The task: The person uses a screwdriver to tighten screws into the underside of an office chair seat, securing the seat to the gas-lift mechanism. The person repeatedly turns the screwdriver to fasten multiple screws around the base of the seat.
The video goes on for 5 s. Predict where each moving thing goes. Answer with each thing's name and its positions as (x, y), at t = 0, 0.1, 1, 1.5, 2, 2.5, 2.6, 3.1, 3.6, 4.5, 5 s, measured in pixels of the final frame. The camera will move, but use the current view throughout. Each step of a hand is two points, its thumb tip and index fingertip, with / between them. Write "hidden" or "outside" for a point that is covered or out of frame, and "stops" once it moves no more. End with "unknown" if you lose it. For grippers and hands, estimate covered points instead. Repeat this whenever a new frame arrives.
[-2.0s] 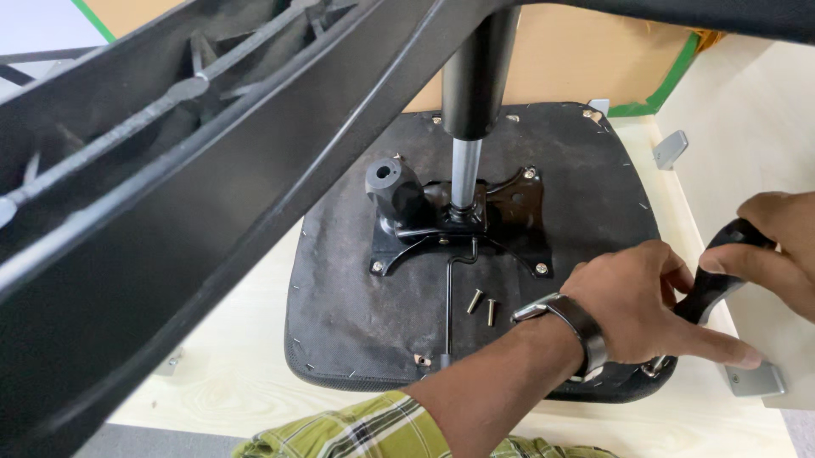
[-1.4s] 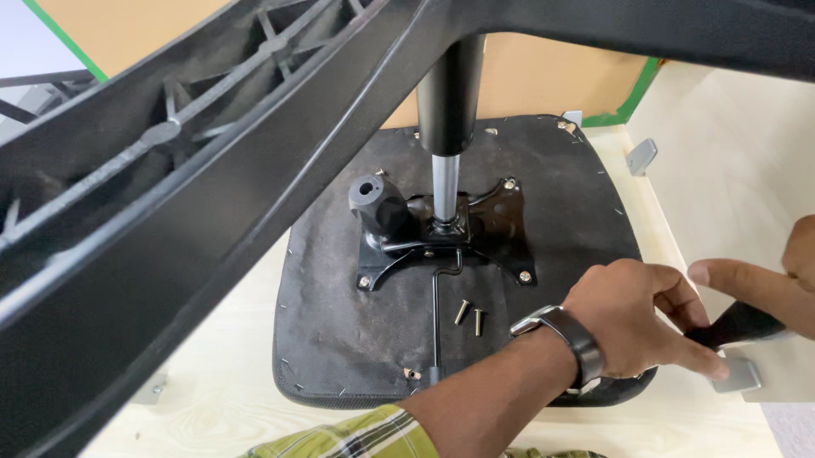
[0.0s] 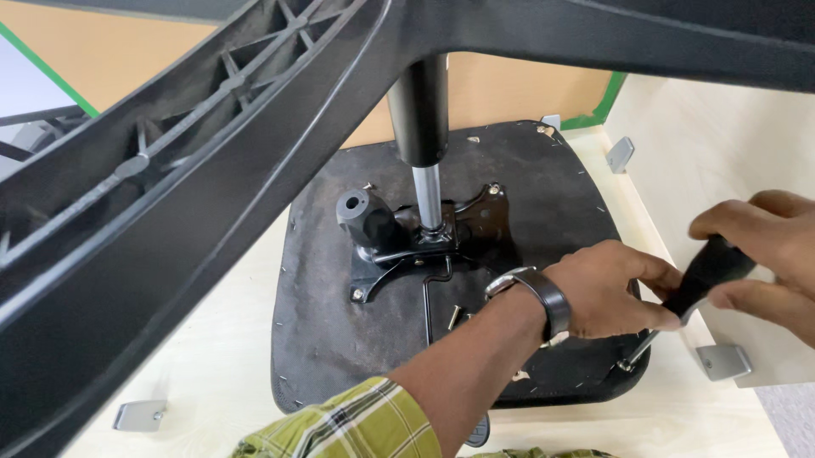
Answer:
black-handled screwdriver: (689, 293) (678, 294) (699, 306) (680, 297) (687, 296) (692, 309) (685, 310) (676, 298) (689, 300) (693, 302) (704, 312)
left hand: (675, 326)/(683, 297) (666, 322)/(687, 306) (723, 359)/(667, 312) (687, 335)/(685, 312) (708, 340)/(672, 306) (717, 358)/(663, 331) (720, 363)/(664, 332) (678, 338)/(681, 307) (696, 341)/(680, 311) (654, 362)/(653, 323) (638, 370)/(636, 358)
right hand: (714, 295)/(707, 235) (731, 288)/(692, 237) (703, 276)/(710, 282) (721, 293)/(696, 251) (691, 274)/(739, 262) (708, 306)/(691, 283) (708, 316)/(671, 272) (706, 294)/(688, 259) (693, 281)/(741, 268) (702, 282)/(749, 277) (734, 301)/(754, 287)

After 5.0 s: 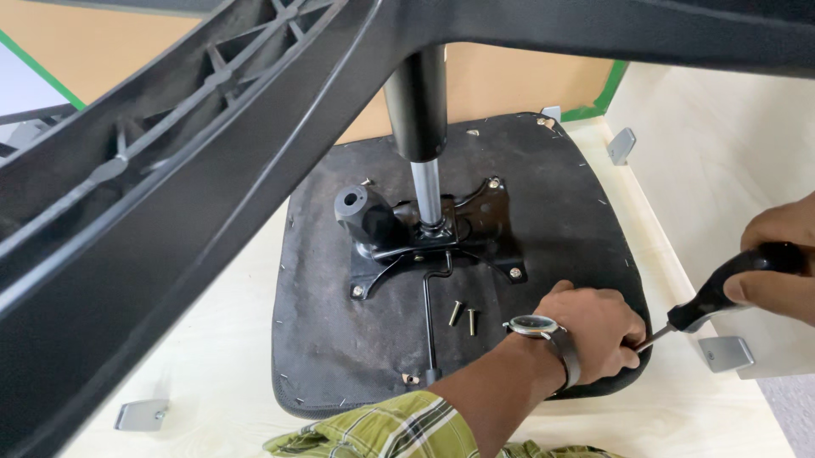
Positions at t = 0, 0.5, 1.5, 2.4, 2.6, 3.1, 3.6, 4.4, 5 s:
black-handled screwdriver: (703, 307) (695, 299) (688, 295) (661, 297) (665, 298) (681, 307) (670, 321) (711, 303) (685, 305)
right hand: (734, 295)/(754, 281) (726, 291)/(723, 270) (695, 305)/(667, 255) (682, 300)/(645, 276) (666, 291)/(648, 257) (665, 271)/(716, 263) (679, 340)/(636, 297) (717, 292)/(730, 268) (689, 302)/(702, 280)

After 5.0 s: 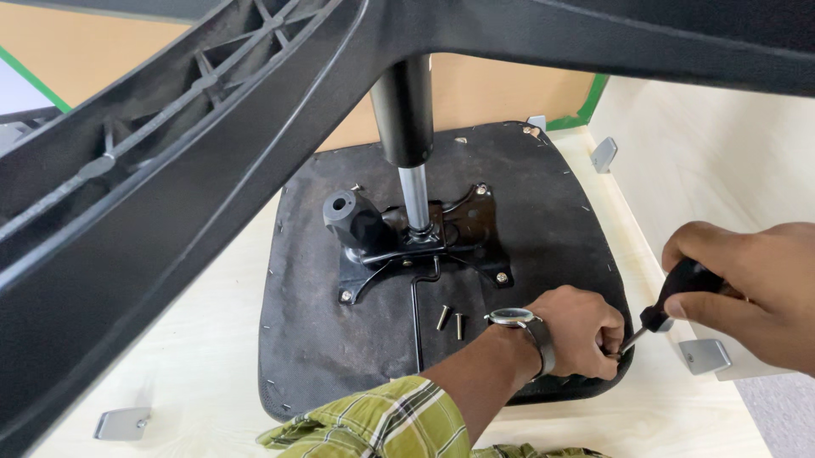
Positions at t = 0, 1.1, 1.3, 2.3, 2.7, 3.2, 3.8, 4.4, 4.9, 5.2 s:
black-handled screwdriver: (663, 309) (635, 298) (643, 306) (649, 306) (641, 288) (631, 300) (640, 311) (637, 312) (638, 306) (642, 302)
left hand: (609, 368)/(607, 352) (616, 364)/(608, 354) (612, 365)/(605, 356) (636, 332)/(634, 315) (672, 323)/(624, 309) (633, 332)/(630, 303) (658, 346)/(618, 322) (628, 329)/(632, 305) (667, 346)/(614, 326) (668, 355)/(601, 326)
right hand: (667, 306)/(680, 285) (624, 309)/(636, 293) (619, 267)/(661, 278) (673, 323)/(633, 309) (620, 247)/(670, 253) (627, 275)/(641, 262) (632, 285)/(654, 268) (639, 286)/(641, 271) (615, 281)/(646, 259) (624, 259)/(659, 251)

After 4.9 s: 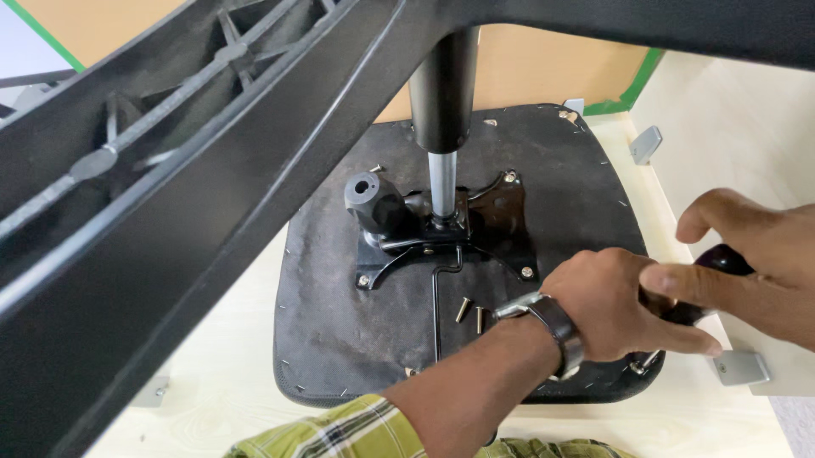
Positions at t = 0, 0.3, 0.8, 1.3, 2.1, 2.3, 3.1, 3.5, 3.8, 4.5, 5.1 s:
black-handled screwdriver: (684, 312) (689, 308) (678, 307) (700, 298) (682, 290) (693, 295) (693, 298) (686, 305) (690, 305) (686, 313) (677, 308)
left hand: (719, 359)/(654, 331) (718, 368)/(639, 330) (681, 348)/(667, 335) (757, 369)/(666, 321) (719, 345)/(658, 312) (737, 359)/(664, 307) (739, 348)/(660, 315) (682, 338)/(693, 318) (705, 361)/(656, 323) (698, 355)/(665, 330) (678, 345)/(680, 330)
right hand: (659, 283)/(695, 261) (671, 260)/(712, 253) (685, 321)/(660, 282) (663, 240)/(723, 268) (665, 271)/(721, 272) (659, 259)/(707, 270) (655, 248)/(707, 271) (706, 298)/(671, 269) (661, 264)/(709, 272) (667, 284)/(699, 253) (699, 291)/(680, 256)

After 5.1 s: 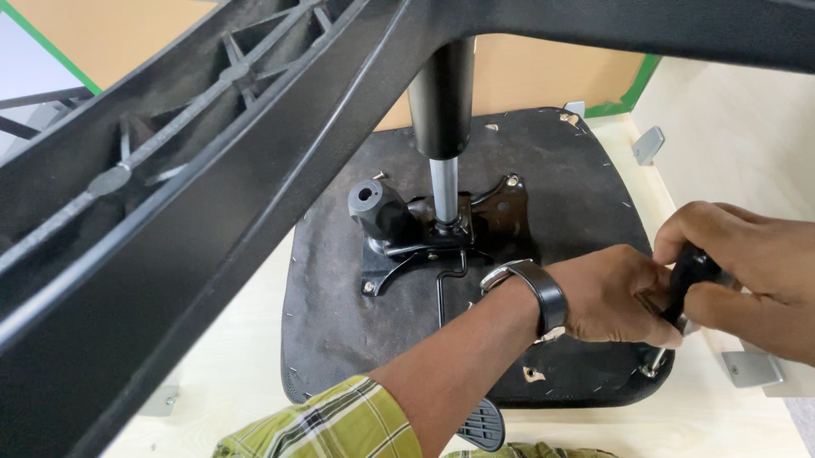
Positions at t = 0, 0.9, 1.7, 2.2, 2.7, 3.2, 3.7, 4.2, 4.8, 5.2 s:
black-handled screwdriver: (679, 307) (679, 304) (686, 306) (678, 296) (684, 305) (685, 313) (693, 316) (685, 304) (675, 311) (680, 308)
left hand: (680, 344)/(683, 329) (680, 343)/(684, 319) (685, 347)/(667, 308) (694, 347)/(650, 321) (694, 343)/(661, 316) (689, 346)/(666, 328) (699, 356)/(686, 326) (716, 352)/(663, 330) (677, 350)/(680, 327) (704, 352)/(657, 326)
right hand: (700, 290)/(681, 255) (695, 297)/(674, 269) (689, 267)/(696, 256) (644, 252)/(694, 250) (684, 263)/(687, 255) (665, 281)/(682, 258) (697, 289)/(707, 271) (649, 285)/(695, 262) (694, 298)/(663, 279) (653, 276)/(693, 263)

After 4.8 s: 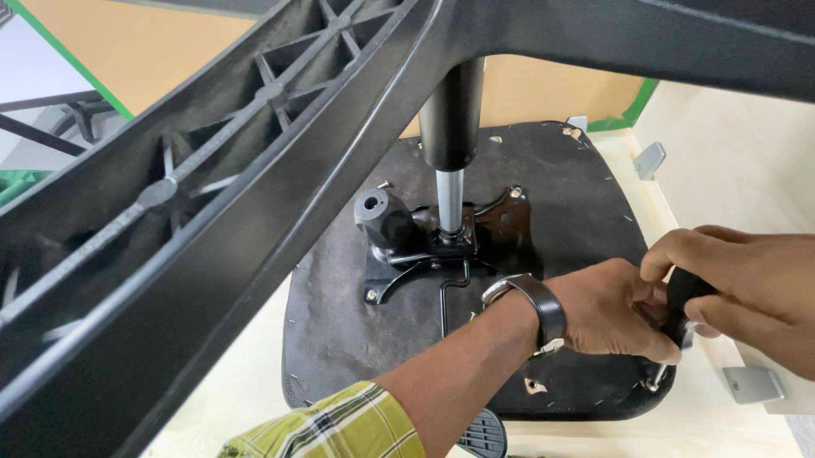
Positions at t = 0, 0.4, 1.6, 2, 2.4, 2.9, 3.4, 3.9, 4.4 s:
black-handled screwdriver: (678, 318) (683, 316) (691, 311) (683, 313) (688, 317) (694, 314) (701, 312) (692, 321) (693, 322)
left hand: (680, 357)/(683, 334) (707, 359)/(660, 333) (722, 358)/(656, 337) (688, 354)/(674, 341) (714, 366)/(664, 337) (683, 352)/(701, 321) (717, 354)/(675, 323) (705, 365)/(688, 323) (710, 366)/(664, 343)
right hand: (696, 305)/(666, 287) (657, 283)/(695, 272) (647, 259)/(703, 291) (698, 303)/(674, 276) (650, 282)/(688, 270) (713, 279)/(697, 251) (671, 274)/(710, 254) (695, 285)/(717, 266) (667, 290)/(700, 274)

